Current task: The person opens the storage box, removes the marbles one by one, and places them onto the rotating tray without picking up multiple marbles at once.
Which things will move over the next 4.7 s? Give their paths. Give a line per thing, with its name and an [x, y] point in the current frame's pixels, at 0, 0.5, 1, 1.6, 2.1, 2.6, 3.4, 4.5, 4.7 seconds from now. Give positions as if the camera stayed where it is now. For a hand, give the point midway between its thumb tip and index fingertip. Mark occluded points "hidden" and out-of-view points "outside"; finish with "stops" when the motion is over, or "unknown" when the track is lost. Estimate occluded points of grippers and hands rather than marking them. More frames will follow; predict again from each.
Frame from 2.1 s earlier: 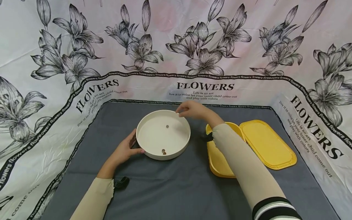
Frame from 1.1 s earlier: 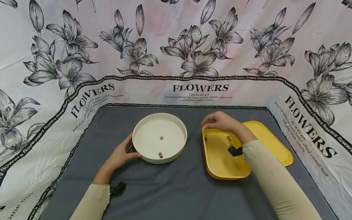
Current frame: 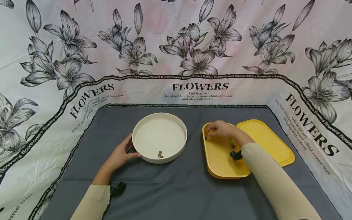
blue glass marble: [206, 138] [206, 138] [206, 136] [207, 125] [196, 119] [183, 118] [172, 115] [152, 122] [151, 123]
right hand: [209, 136] [209, 139] [209, 136] [209, 125] [199, 119] [185, 118] [175, 115] [158, 121] [157, 123]

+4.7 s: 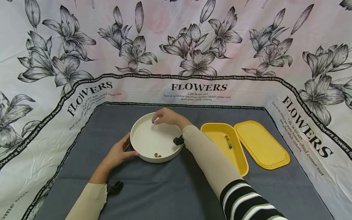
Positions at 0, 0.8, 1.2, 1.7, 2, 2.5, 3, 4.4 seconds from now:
blue glass marble: [153, 122] [154, 157] stops
right hand: [156, 122] [159, 121] [163, 118] [178, 116] [186, 117] [199, 120] [205, 127] [207, 136]

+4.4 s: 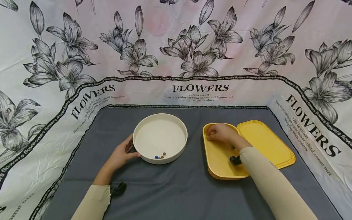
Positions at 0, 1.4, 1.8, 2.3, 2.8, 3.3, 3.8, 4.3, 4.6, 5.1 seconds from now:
yellow-green glass marble: [207, 137] [200, 121] [194, 119] [186, 117] [178, 116] [169, 117] [164, 121] [162, 124] [161, 127] [156, 156]
right hand: [209, 137] [202, 122] [196, 120] [189, 118] [181, 117] [172, 118] [168, 121] [166, 125] [165, 126] [168, 123]

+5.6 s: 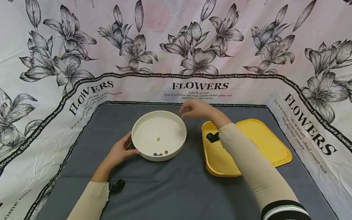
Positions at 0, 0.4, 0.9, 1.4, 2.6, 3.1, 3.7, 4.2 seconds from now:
blue glass marble: [232, 146] [232, 146] [232, 146] [232, 146] hidden hidden [231, 140] [228, 129]
right hand: [183, 115] [201, 116] [220, 125] [229, 134] [232, 145] [233, 147] [234, 140] [229, 130]

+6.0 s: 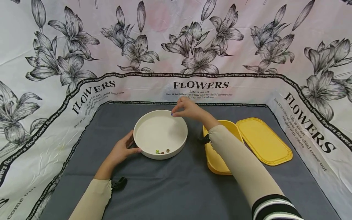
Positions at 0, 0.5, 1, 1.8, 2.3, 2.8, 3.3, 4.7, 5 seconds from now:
blue glass marble: [172, 114] [162, 117] [159, 123] [161, 153] stops
right hand: [175, 115] [164, 117] [161, 122] [162, 119] [179, 111] [200, 109] [218, 118] [232, 137] [232, 140]

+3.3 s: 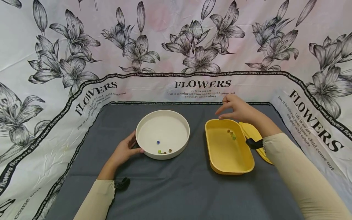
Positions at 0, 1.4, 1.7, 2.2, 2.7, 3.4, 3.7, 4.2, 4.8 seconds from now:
pale green glass marble: [234, 138] [234, 138] [234, 137] [234, 134] [234, 131] [221, 124] [212, 121] [200, 120] [185, 120]
right hand: [220, 117] [234, 137] [234, 139] [235, 139] [236, 132] [223, 125] [215, 122] [203, 120] [188, 121]

